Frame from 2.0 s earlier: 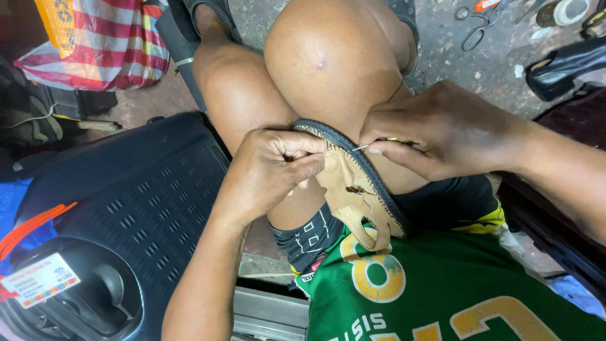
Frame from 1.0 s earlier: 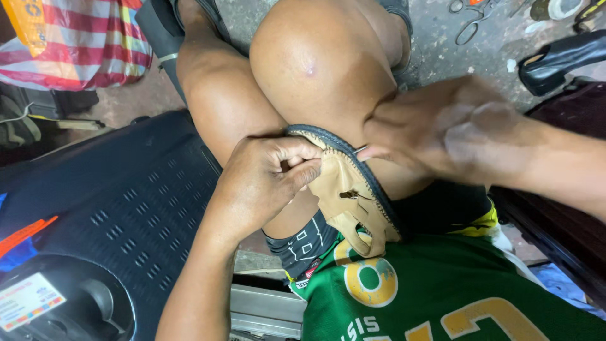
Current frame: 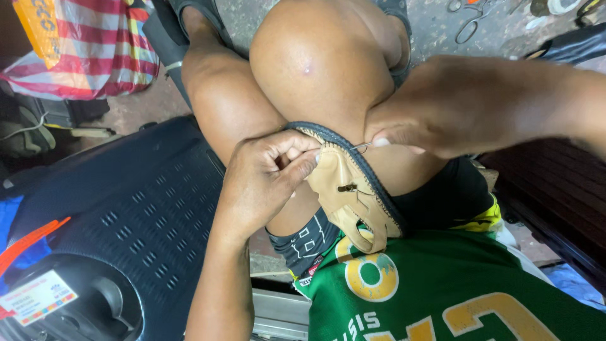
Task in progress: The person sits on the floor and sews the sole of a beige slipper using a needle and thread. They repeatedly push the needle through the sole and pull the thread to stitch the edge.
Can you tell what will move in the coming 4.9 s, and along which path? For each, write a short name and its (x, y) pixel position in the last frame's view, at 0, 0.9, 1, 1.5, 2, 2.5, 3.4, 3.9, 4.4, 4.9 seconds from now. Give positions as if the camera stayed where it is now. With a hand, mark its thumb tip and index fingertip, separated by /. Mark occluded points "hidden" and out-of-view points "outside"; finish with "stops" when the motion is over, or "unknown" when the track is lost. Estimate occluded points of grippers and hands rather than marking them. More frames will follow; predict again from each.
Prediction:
beige slipper with black sole: (347, 186) (350, 186) (350, 186) (348, 185) (346, 186) (365, 198) (364, 196) (354, 194) (350, 192) (349, 189)
wooden-handled stitching awl: (369, 143) (398, 130) (398, 129) (401, 121) (404, 112) hidden hidden hidden (400, 104) hidden
black thread: (362, 149) (364, 147) (364, 146) (366, 140) (369, 134) (376, 128) (359, 143) (343, 157) (336, 157) (334, 155)
left hand: (317, 158)/(318, 153) (320, 158)/(319, 154) (319, 159)/(318, 154) (319, 155)/(318, 151) (312, 156)/(304, 143) (367, 147)/(365, 137) (353, 152)/(347, 142) (333, 145)/(330, 146) (327, 150)/(325, 132) (314, 156)/(305, 136)
right hand: (381, 143)/(402, 145) (392, 129)/(394, 136) (389, 129)/(400, 134) (371, 157)/(394, 129) (408, 137)/(422, 121) (391, 154)/(412, 130) (375, 164)/(386, 152) (376, 164)/(375, 160) (377, 162)/(381, 158) (368, 166)/(376, 149)

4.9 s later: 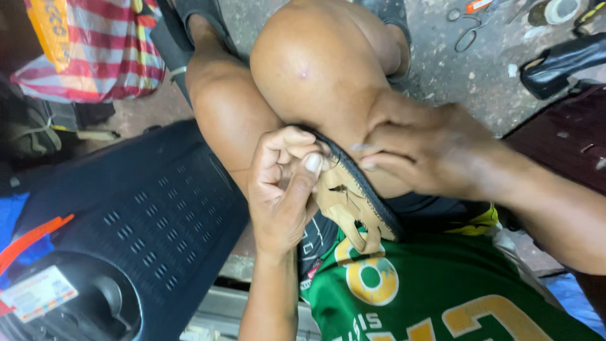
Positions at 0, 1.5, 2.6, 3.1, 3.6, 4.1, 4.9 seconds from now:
beige slipper with black sole: (348, 191) (367, 210) (337, 185) (338, 181) (345, 183) (339, 183) (333, 181)
wooden-handled stitching awl: hidden hidden (371, 165) (377, 155) (388, 158) (353, 155) hidden
black thread: (333, 157) (370, 132) (299, 162) (265, 164) (302, 164) (307, 156) (304, 152)
left hand: (314, 158)/(305, 139) (376, 185)/(333, 97) (299, 173)/(288, 156) (195, 155)/(187, 191) (307, 165)/(290, 160) (301, 155)/(280, 169) (290, 147)/(276, 167)
right hand: (367, 169)/(375, 152) (430, 100)/(444, 78) (351, 194)/(344, 141) (347, 177)/(342, 141) (391, 202)/(364, 118) (356, 203)/(339, 123) (335, 183)/(324, 126)

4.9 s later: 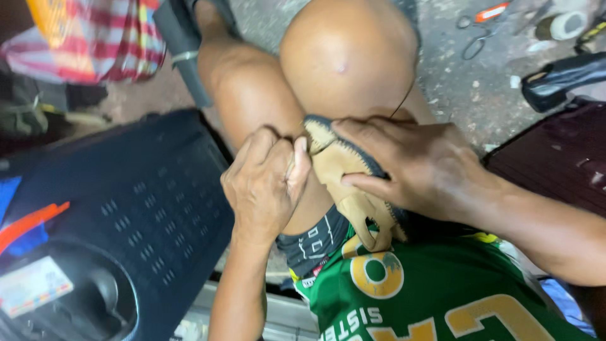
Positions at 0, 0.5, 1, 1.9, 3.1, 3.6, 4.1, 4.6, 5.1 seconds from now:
beige slipper with black sole: (345, 182) (349, 183) (357, 183) (359, 187) (355, 186) (354, 189) (356, 187) (350, 187) (350, 185)
wooden-handled stitching awl: hidden hidden (434, 136) (419, 137) hidden hidden hidden (354, 160) (349, 161)
black thread: (316, 151) (324, 147) (324, 155) (332, 154) (245, 161) (245, 161) (283, 159) (319, 158) (320, 153)
left hand: (304, 145)/(288, 164) (321, 156)/(310, 139) (342, 159)/(297, 158) (341, 179)/(331, 158) (337, 166)/(321, 168) (341, 164)/(328, 164) (338, 169)/(319, 166) (338, 178)/(312, 171) (339, 177)/(316, 166)
right hand: (346, 184)/(340, 125) (360, 199)/(352, 126) (407, 150)/(428, 155) (427, 102)/(403, 136) (416, 173)/(372, 147) (395, 173)/(386, 162) (404, 159)/(362, 149) (374, 165)/(355, 157) (371, 164)/(350, 155)

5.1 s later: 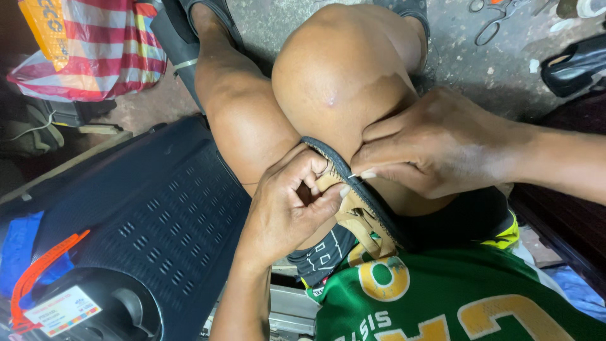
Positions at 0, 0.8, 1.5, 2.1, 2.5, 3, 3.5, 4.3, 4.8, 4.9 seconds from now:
beige slipper with black sole: (356, 199) (357, 201) (355, 202) (358, 201) (360, 199) (365, 200) stops
wooden-handled stitching awl: (354, 175) (357, 173) (356, 177) hidden hidden hidden (368, 164) hidden hidden hidden
black thread: (324, 169) (323, 170) (319, 172) (325, 166) (322, 167) (325, 170) (258, 180) (256, 185) (330, 174) (332, 173)
left hand: (345, 191)/(321, 181) (343, 189)/(318, 186) (343, 190)/(327, 171) (347, 184)/(328, 169) (343, 182)/(324, 170) (345, 176)/(330, 170) (349, 181)/(332, 170) (353, 185)/(337, 178) (349, 186)/(338, 170) (351, 184)/(339, 169)
right hand: (376, 177)/(355, 169) (401, 166)/(354, 165) (400, 200)/(357, 168) (384, 184)/(362, 165) (383, 171)/(371, 161) (378, 169)/(384, 159) (380, 171)/(373, 157) (390, 185)/(408, 152) (433, 172)/(382, 160) (429, 181)/(388, 161)

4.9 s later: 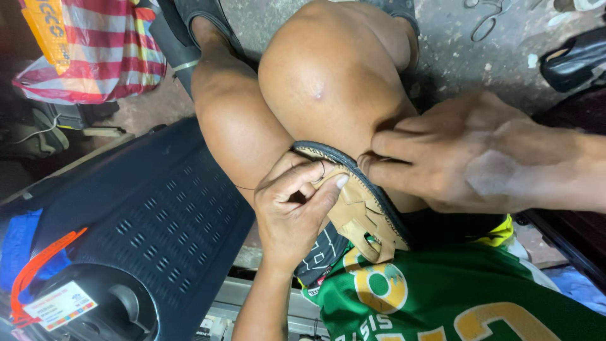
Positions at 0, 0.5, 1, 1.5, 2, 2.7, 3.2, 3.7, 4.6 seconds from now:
wooden-handled stitching awl: hidden hidden (391, 139) (392, 131) (363, 152) (391, 144) (418, 125) (381, 149) (362, 159)
black thread: (322, 170) (316, 173) (272, 171) (248, 184) (246, 186) (276, 170) (304, 178) (311, 161) (319, 172)
left hand: (341, 181)/(329, 166) (327, 180)/(319, 169) (229, 189)/(217, 180) (349, 177)/(339, 166) (345, 172)/(341, 182) (237, 179)/(236, 177) (293, 188)/(282, 187) (291, 165)/(305, 163) (329, 178)/(335, 167)
right hand: (419, 177)/(376, 157) (377, 163)/(368, 157) (381, 153)/(377, 144) (383, 147)/(374, 138) (378, 156)/(379, 147) (380, 158)/(376, 149) (404, 142)/(390, 136) (395, 156)/(379, 144) (385, 170)/(378, 155)

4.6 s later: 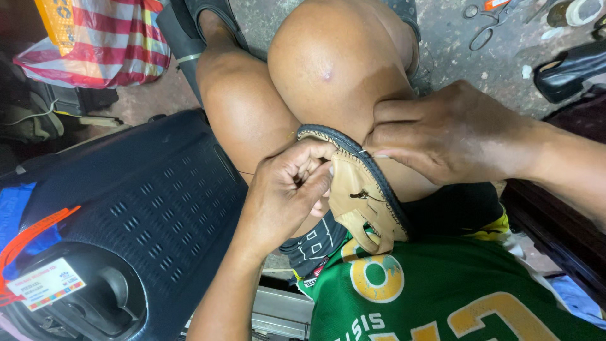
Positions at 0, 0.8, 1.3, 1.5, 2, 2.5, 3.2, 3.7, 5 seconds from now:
beige slipper with black sole: (357, 189) (358, 188) (365, 191) (379, 207) (359, 194) (366, 221) (374, 194) (360, 180) (341, 174)
wooden-handled stitching awl: (365, 151) (385, 136) (440, 116) (430, 125) (404, 148) (438, 168) outside (423, 141) hidden
black thread: (322, 161) (322, 156) (383, 138) (387, 144) (351, 160) (367, 183) (388, 124) (244, 163) (317, 149)
left hand: (332, 167)/(338, 158) (333, 164)/(331, 164) (361, 174)/(342, 152) (389, 162)/(378, 140) (335, 161)/(332, 137) (373, 196)/(375, 128) (398, 170)/(360, 69) (336, 166)/(326, 115) (314, 156)/(291, 168)
right hand: (387, 162)/(381, 147) (382, 152)/(417, 118) (422, 137)/(455, 109) (420, 144)/(458, 120) (389, 170)/(392, 154) (408, 185)/(407, 173) outside (406, 155)/(389, 117) (356, 193)/(346, 117)

